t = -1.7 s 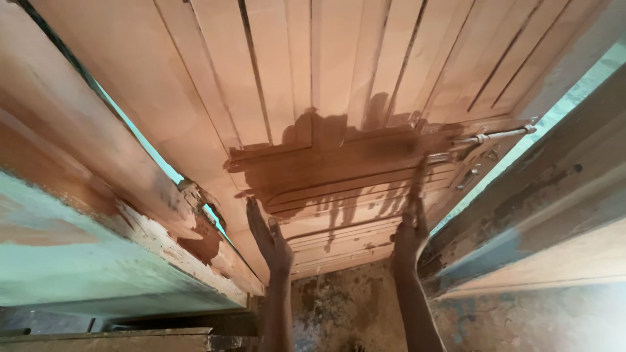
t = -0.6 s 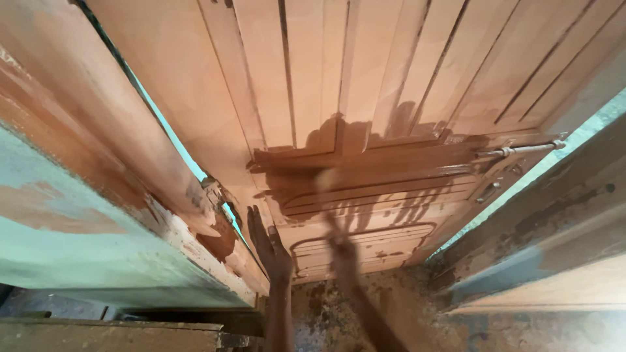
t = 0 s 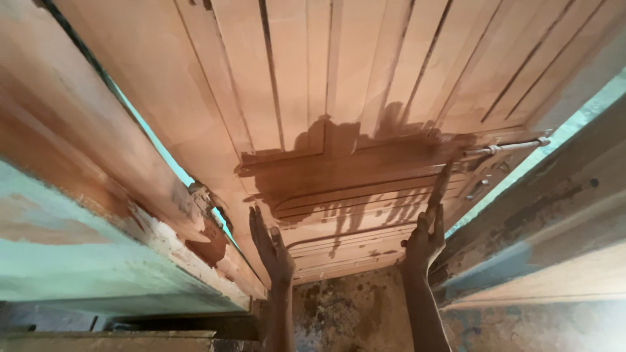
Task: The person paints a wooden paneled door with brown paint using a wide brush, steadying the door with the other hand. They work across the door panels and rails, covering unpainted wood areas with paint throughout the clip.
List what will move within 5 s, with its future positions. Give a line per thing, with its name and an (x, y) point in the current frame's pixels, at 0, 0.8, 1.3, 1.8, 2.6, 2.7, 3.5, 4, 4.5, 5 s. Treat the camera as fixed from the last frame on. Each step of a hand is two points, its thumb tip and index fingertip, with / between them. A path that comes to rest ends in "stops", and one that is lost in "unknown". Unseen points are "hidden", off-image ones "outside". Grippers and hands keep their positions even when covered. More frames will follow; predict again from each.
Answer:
wide wooden-handled paintbrush: (443, 178) (415, 188) (284, 201) (423, 185) (458, 179) (453, 172) (433, 180) (275, 210) (399, 185) (355, 194)
right hand: (417, 217)/(430, 205) (402, 216)/(401, 212) (313, 240)/(311, 222) (409, 221)/(416, 210) (448, 202)/(455, 196) (435, 204)/(443, 197) (426, 214)/(431, 205) (300, 248)/(299, 232) (391, 222)/(388, 218) (365, 219)/(368, 206)

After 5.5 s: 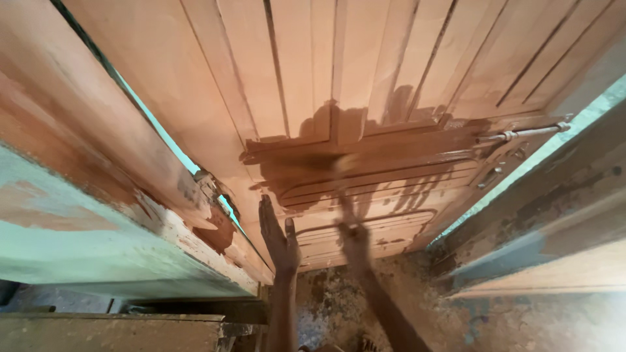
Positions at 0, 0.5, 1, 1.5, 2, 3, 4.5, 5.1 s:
wide wooden-handled paintbrush: (341, 180) (403, 176) (313, 188) (459, 168) (311, 202) (337, 185) (288, 207) (290, 214)
left hand: (288, 218)/(267, 199) (288, 213)/(265, 194) (283, 215)/(261, 194) (293, 217)/(271, 196) (291, 217)/(271, 197) (266, 228)/(247, 201) (270, 218)/(248, 192) (259, 215)/(237, 194)
right hand: (341, 219)/(342, 202) (401, 212)/(404, 203) (325, 232)/(327, 215) (437, 205)/(444, 197) (325, 230)/(323, 227) (334, 224)/(336, 207) (294, 233)/(293, 215) (290, 244)/(287, 233)

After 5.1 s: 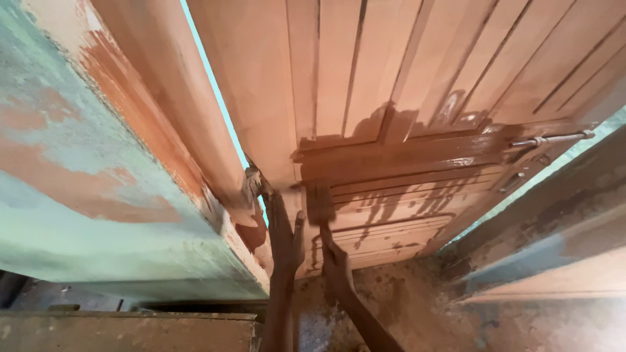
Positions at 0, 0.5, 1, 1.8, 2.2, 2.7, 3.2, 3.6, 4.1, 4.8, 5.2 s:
wide wooden-handled paintbrush: (322, 214) (318, 182) (315, 238) (326, 207) (346, 190) (387, 177) (342, 184) (437, 167) (331, 189) (393, 142) (378, 187)
left hand: (300, 213)/(277, 192) (299, 213)/(277, 192) (297, 215)/(275, 193) (296, 221)/(276, 199) (307, 234)/(287, 211) unknown
right hand: (322, 243)/(318, 233) (324, 217)/(322, 198) (316, 246)/(310, 253) (329, 230)/(324, 231) (349, 239)/(352, 232) (402, 217)/(399, 209) (359, 237)/(357, 223) (436, 208)/(439, 193) (361, 226)/(357, 200) (406, 200)/(405, 171) (388, 215)/(383, 183)

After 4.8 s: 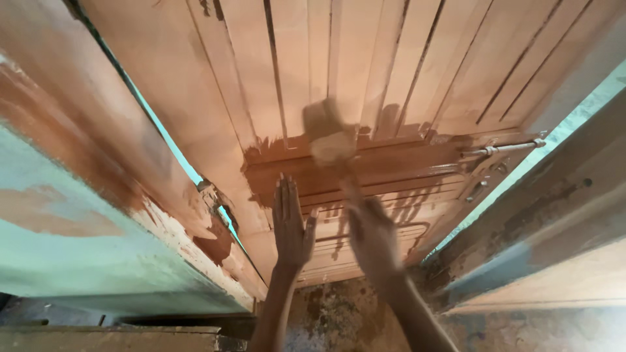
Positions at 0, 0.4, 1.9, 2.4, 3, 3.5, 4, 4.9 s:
wide wooden-handled paintbrush: (336, 154) (326, 198) (326, 176) (335, 129) (327, 169) (320, 136) (315, 158) (318, 167)
left hand: (316, 210)/(291, 181) (302, 187)/(282, 159) (305, 171)/(283, 137) (299, 168)/(277, 136) (296, 154)/(277, 120) (287, 147)/(267, 117) (283, 148)/(268, 117) (286, 144)/(267, 108)
right hand: (351, 210)/(348, 183) (337, 226)/(331, 194) (337, 211)/(338, 184) (349, 183)/(350, 147) (341, 203)/(342, 169) (332, 194)/(332, 165) (328, 197)/(327, 169) (341, 207)/(336, 174)

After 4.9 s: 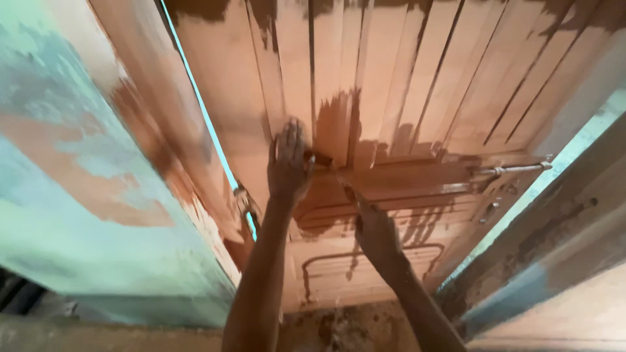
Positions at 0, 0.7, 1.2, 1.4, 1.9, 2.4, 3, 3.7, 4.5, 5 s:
wide wooden-handled paintbrush: (339, 179) (335, 174) (350, 96) (352, 124) (351, 139) (356, 175) (361, 133) (356, 120) (358, 108) (329, 209)
left hand: (312, 158)/(298, 126) (310, 152)/(302, 124) (309, 159)/(302, 125) (308, 159)/(302, 125) (306, 162)/(303, 125) (302, 165)/(303, 127) (304, 164)/(301, 125) (306, 168)/(302, 124) (316, 167)/(301, 125) (313, 175)/(301, 125)
right hand: (359, 216)/(356, 185) (358, 211)/(340, 178) (370, 150)/(358, 112) (369, 175)/(359, 142) (369, 175)/(353, 141) (376, 204)/(376, 182) (387, 167)/(383, 140) (377, 182)/(369, 153) (378, 159)/(367, 125) (341, 241)/(337, 223)

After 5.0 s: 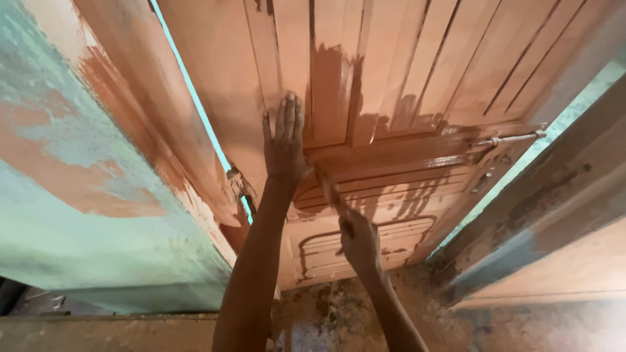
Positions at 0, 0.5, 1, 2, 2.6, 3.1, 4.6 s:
wide wooden-handled paintbrush: (329, 188) (331, 143) (340, 94) (333, 109) (319, 182) (340, 43) (312, 110)
right hand: (342, 220)/(337, 202) (343, 170)/(335, 139) (349, 135)/(347, 102) (338, 138)/(332, 99) (327, 211)/(323, 174) (351, 103)/(348, 69) (317, 146)/(312, 135)

